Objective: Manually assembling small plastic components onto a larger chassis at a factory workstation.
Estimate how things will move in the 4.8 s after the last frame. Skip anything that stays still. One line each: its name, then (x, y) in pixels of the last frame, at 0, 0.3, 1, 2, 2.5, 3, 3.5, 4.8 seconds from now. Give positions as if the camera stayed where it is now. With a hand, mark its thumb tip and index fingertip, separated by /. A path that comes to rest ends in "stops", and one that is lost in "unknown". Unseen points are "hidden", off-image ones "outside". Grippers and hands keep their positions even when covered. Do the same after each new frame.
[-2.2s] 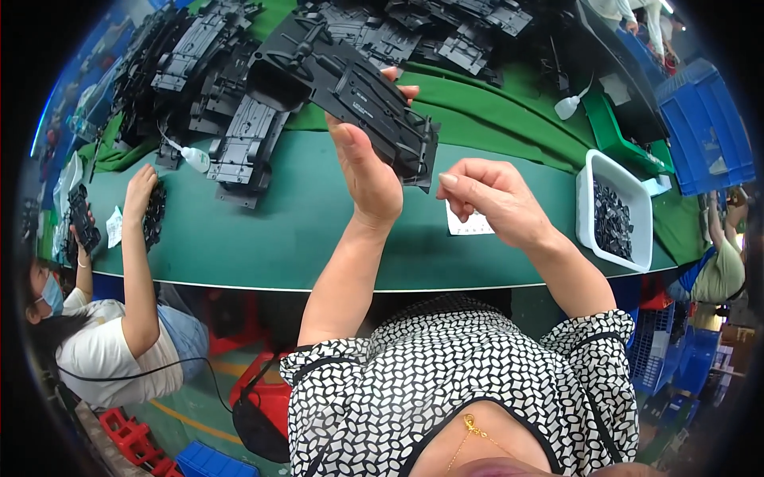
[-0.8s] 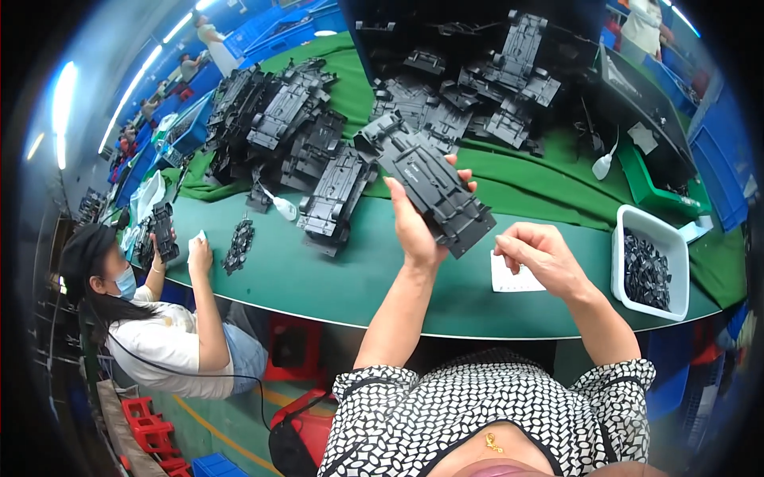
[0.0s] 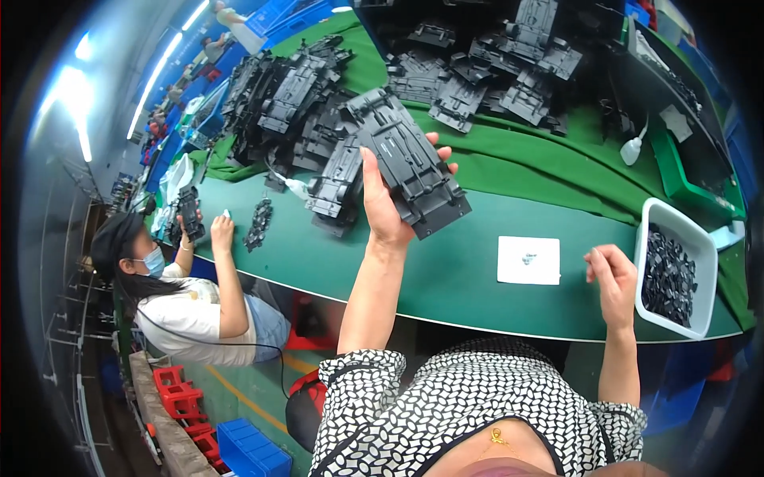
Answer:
black plastic toy car chassis: (406, 161) (390, 163) (340, 151) (346, 159) (332, 148) stops
black plastic toy car chassis: (534, 23) (534, 23) (534, 23) (534, 23) (534, 23) (529, 7) (521, 90) (533, 242)
left hand: (357, 149)/(427, 132) (350, 154)/(394, 131) (311, 138)/(351, 119) (332, 145)/(326, 141) (407, 68)/(401, 66) (540, 40)/(499, 9) (463, 93)/(525, 112) (485, 197)/(556, 226)
right hand: (594, 253)/(587, 261) (605, 253)/(599, 258) (597, 257)/(594, 265) (587, 254)/(588, 259) (579, 259)/(582, 263) (568, 267)/(572, 269) (580, 264)/(584, 266) (558, 233)/(546, 219)

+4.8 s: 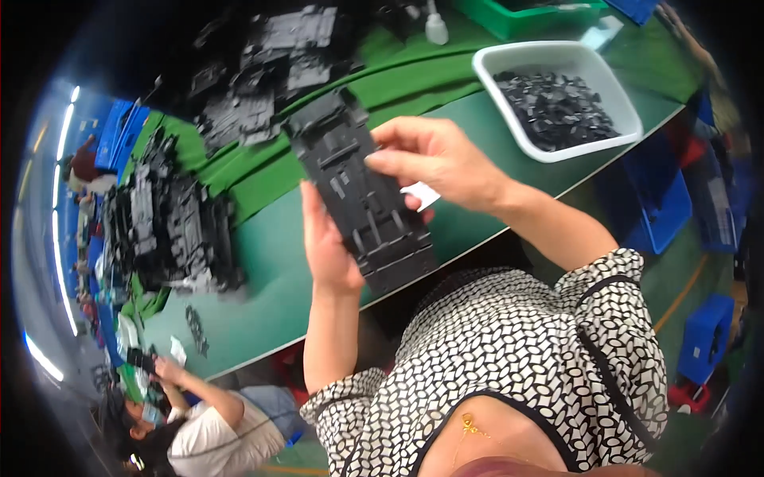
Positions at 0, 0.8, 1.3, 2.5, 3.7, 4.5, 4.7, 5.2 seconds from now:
black plastic toy car chassis: (358, 191) (271, 199) (271, 196) (272, 200) stops
small black plastic tab: hidden hidden hidden (433, 176) (396, 201) (397, 205) (399, 203) (400, 198)
left hand: (295, 188)/(375, 158) (231, 220)/(257, 175) (233, 218)/(259, 173) (231, 216)/(264, 166) (234, 215)/(267, 165) stops
right hand: (375, 163)/(362, 159) (572, 130)/(565, 118) (567, 114)/(565, 112) (439, 174)/(435, 172) (406, 194)/(404, 187) (412, 203)/(407, 198) (410, 200)/(408, 194) (412, 193)/(410, 188)

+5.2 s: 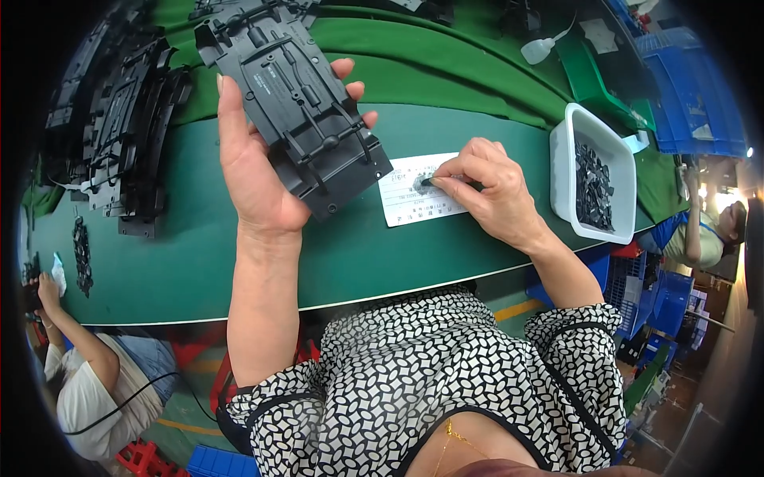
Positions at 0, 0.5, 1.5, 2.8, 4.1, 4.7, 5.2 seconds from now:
black plastic toy car chassis: (292, 105) (298, 104) (317, 94) (298, 99) (340, 109) (353, 94) (339, 108)
small black plastic tab: (426, 182) (427, 187) (415, 173) (424, 176) (425, 172) (426, 160) (423, 168)
left hand: (220, 91)/(319, 51) (221, 89)/(318, 52) (237, 88)/(352, 63) (176, 227)/(337, 53) (287, 183)/(404, 88) (297, 151)/(405, 71) (271, 134)/(390, 71)
right hand: (444, 184)/(446, 179) (445, 196)/(445, 190) (446, 187)/(441, 174) (444, 189)/(426, 211) (433, 166)/(426, 194) (434, 156)/(430, 184) (438, 173)/(434, 203)

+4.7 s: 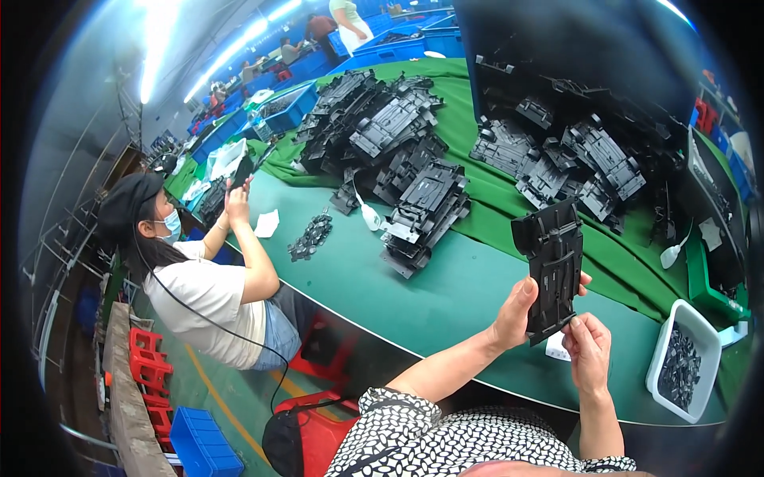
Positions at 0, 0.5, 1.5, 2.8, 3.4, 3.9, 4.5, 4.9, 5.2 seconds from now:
black plastic toy car chassis: (550, 270) (543, 273) (517, 254) (510, 256) (518, 251) (512, 250) (515, 254) stops
small black plastic tab: (571, 318) (567, 322) (556, 300) hidden (557, 294) (551, 290) (555, 293) stops
small black plastic tab: hidden hidden hidden (653, 327) (592, 335) (576, 336) stops
left hand: (526, 283)/(575, 264) (518, 272)/(569, 262) (484, 240)/(538, 240) (470, 236)/(518, 232) (487, 235)/(536, 237) (478, 229)/(525, 225) (485, 229)/(533, 229) stops
right hand: (575, 318)/(567, 334) (573, 327)/(565, 344) (683, 355)/(683, 351) (659, 337)/(657, 330) (597, 338)/(596, 337) (586, 341)/(585, 335) (581, 350)/(578, 341) (582, 342)/(582, 338) (577, 337)/(580, 337)

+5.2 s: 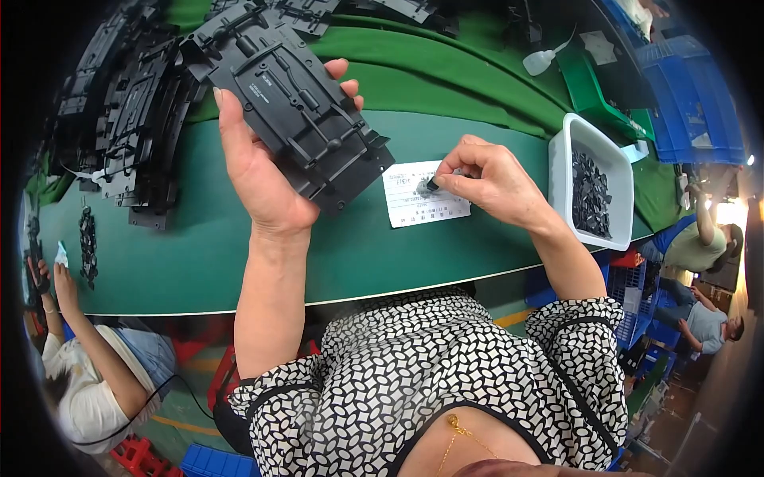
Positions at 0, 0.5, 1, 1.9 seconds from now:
right hand: (442, 182)/(446, 180) (447, 177)/(449, 171) (458, 198)/(450, 189) (460, 208)/(446, 193)

